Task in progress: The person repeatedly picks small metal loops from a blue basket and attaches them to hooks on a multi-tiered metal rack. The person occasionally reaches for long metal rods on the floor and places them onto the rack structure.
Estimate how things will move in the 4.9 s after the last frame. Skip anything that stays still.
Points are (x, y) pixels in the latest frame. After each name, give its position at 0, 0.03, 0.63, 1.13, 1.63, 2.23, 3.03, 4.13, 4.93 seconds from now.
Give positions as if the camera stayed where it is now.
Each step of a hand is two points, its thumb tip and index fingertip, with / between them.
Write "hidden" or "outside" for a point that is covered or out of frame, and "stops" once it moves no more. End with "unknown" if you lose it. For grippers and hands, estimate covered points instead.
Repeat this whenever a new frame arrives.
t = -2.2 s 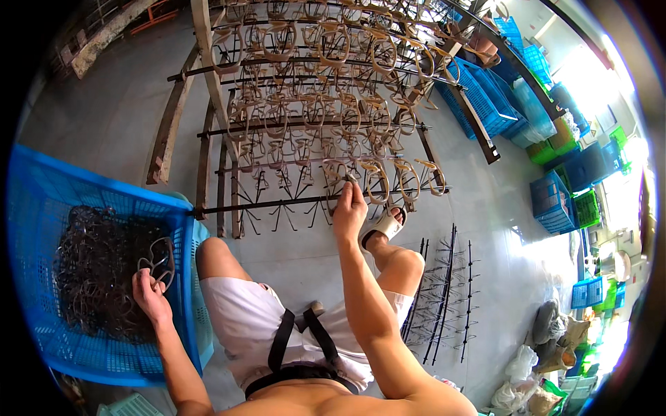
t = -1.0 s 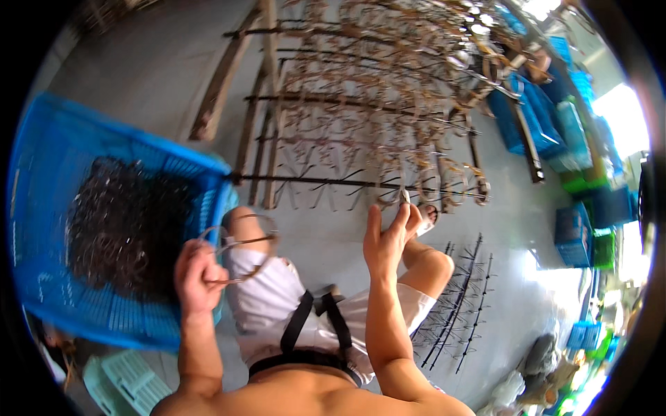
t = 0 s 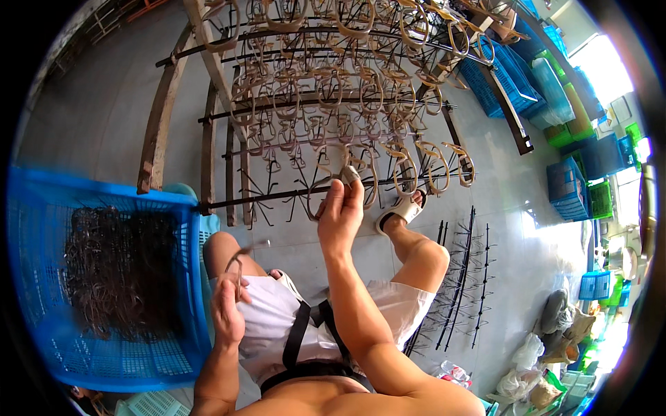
brown eyeglass frame: (327, 187) (328, 188) (323, 177) (317, 179) (308, 185) (308, 185) (322, 183) stops
brown eyeglass frame: (237, 270) (239, 272) (202, 266) (208, 268) (213, 267) (209, 264) (232, 279) (276, 188) (273, 187)
left hand: (224, 283)/(242, 288) (224, 284)/(239, 290) (193, 283)/(185, 267) (198, 280)/(198, 281) (200, 279)/(201, 279) (199, 279)/(201, 280) (211, 283)/(215, 285) (157, 253)/(150, 240) (161, 272)/(149, 264)
right hand: (338, 182)/(337, 182) (336, 180)/(336, 180) (336, 168)/(327, 173) (336, 175)/(325, 184) (324, 180)/(313, 182) (320, 181)/(319, 183) (306, 205)/(320, 188) (287, 181)/(281, 189) (285, 185)/(275, 193)

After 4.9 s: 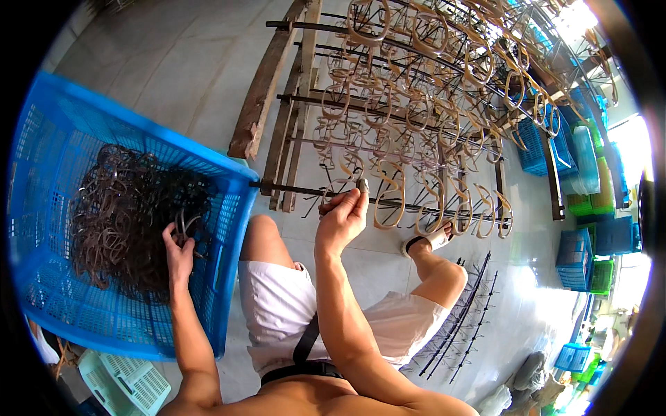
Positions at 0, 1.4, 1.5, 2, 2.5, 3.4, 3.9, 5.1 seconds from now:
brown eyeglass frame: (343, 187) (339, 203) (344, 204) hidden hidden hidden hidden hidden
brown eyeglass frame: (185, 229) (194, 245) (206, 245) (316, 293) (342, 320) (505, 222) (497, 214) (493, 200)
brown eyeglass frame: (185, 233) (202, 257) (216, 263) (301, 290) (339, 324) (391, 277) (397, 286) (406, 288)
left hand: (186, 236)/(174, 225) (200, 255)/(200, 226) (209, 256)/(211, 226) (300, 304)/(313, 279) (325, 323)/(330, 310) (384, 305)/(389, 272) (392, 309)/(394, 287) (396, 300)/(405, 287)
right hand: (356, 190)/(344, 194) (350, 200)/(342, 208) (346, 217)/(340, 226) (328, 281)/(334, 259) (342, 300)/(338, 300) (505, 228)/(503, 224) (498, 216)/(495, 211) (495, 198)/(490, 195)

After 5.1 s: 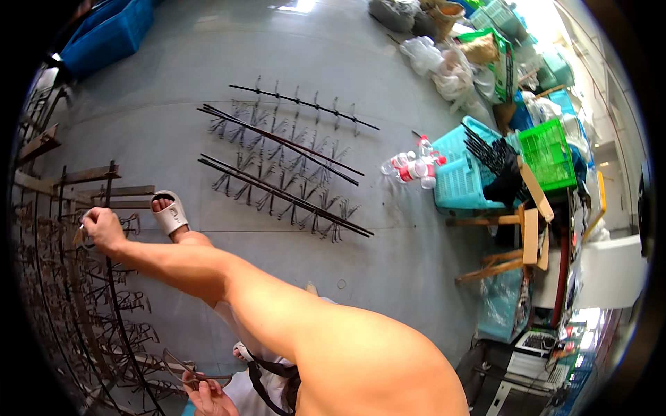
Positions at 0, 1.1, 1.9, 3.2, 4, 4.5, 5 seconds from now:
brown eyeglass frame: (83, 235) (98, 225) (96, 235) (92, 240) stops
brown eyeglass frame: (187, 372) (198, 355) (206, 357) (118, 325) (101, 262) (100, 279) (103, 272)
left hand: (200, 385)/(187, 374) (215, 368)/(200, 358) (222, 370)/(207, 359) (164, 395)/(155, 386) outside stops
right hand: (85, 216)/(87, 219) (102, 213)/(100, 215) (98, 221)/(96, 221) (126, 323)/(125, 323) (93, 244)/(98, 252) (96, 266)/(99, 272) (97, 263)/(100, 261)

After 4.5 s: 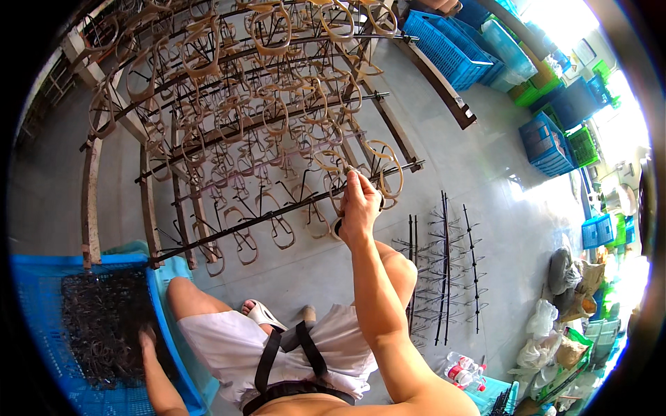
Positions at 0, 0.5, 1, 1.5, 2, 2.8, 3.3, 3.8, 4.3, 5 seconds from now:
brown eyeglass frame: hidden hidden hidden (168, 290) (290, 282) (303, 188) (292, 194) (301, 195) stops
brown eyeglass frame: hidden hidden hidden (169, 328) (216, 306) (230, 314) (223, 293) (250, 289) (273, 207) (255, 215)
brown eyeglass frame: hidden hidden hidden (171, 331) (213, 309) (228, 318) (228, 307) (230, 307) (215, 312) (217, 311)
left hand: (143, 323)/(146, 323) (147, 322)/(150, 323) (132, 323)/(130, 320) (175, 341)/(179, 337) (198, 311)/(211, 305) (213, 323)/(219, 322) (207, 315)/(212, 309) (201, 309)/(214, 302) (196, 316)/(195, 311) (190, 315)/(189, 309)
right hand: (355, 173)/(344, 174) (356, 174)/(351, 174) (326, 206)/(338, 196) (172, 308)/(171, 296) (300, 275)/(292, 276) (321, 184)/(312, 184) (302, 197)/(298, 195) (285, 241)/(293, 219) (283, 204)/(280, 207) (264, 208)/(262, 219)

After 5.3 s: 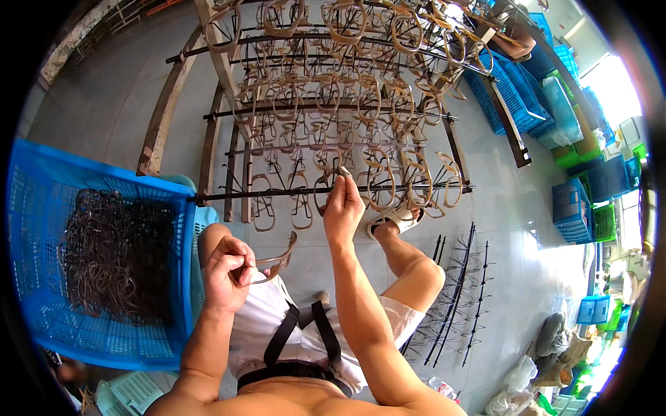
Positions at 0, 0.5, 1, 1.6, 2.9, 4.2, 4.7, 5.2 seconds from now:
brown eyeglass frame: (271, 264) (265, 276) (301, 192) (290, 187) (266, 183) (286, 186) stops
left hand: (238, 258)/(240, 252) (223, 253)/(227, 248) (165, 235)/(160, 230) (169, 249)/(163, 247) (202, 210)/(210, 203) (230, 196)/(238, 195) (231, 192)/(234, 196) (282, 219)/(276, 205)
right hand: (341, 177)/(334, 186) (296, 240)/(298, 221) (315, 186)/(313, 184) (304, 184)/(290, 195) (271, 199)/(273, 189) (248, 198)/(249, 190) (249, 198)/(254, 189) (300, 212)/(308, 203)

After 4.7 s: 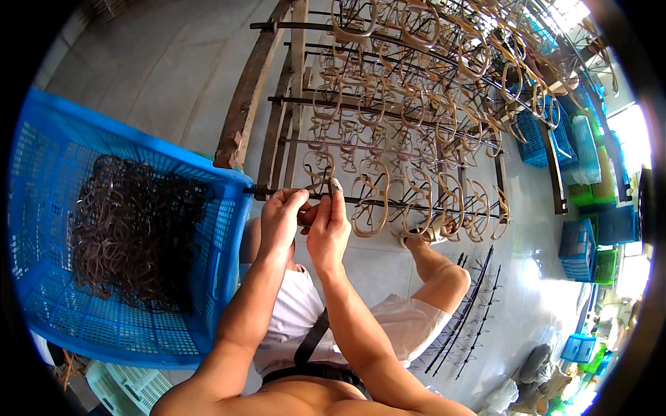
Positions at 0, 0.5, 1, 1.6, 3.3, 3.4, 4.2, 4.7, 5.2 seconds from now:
black metal rod with hooks: (447, 317) (447, 317) (447, 317) (447, 317) (447, 317) (447, 317) (422, 314) (453, 338) (524, 320)
left hand: (303, 191)/(303, 195) (357, 229)/(350, 213) (349, 208)/(355, 202) (269, 227)/(260, 208) unknown
right hand: (321, 201)/(325, 191) (375, 224)/(382, 216) (372, 209)/(366, 209) (484, 249)/(490, 240) unknown

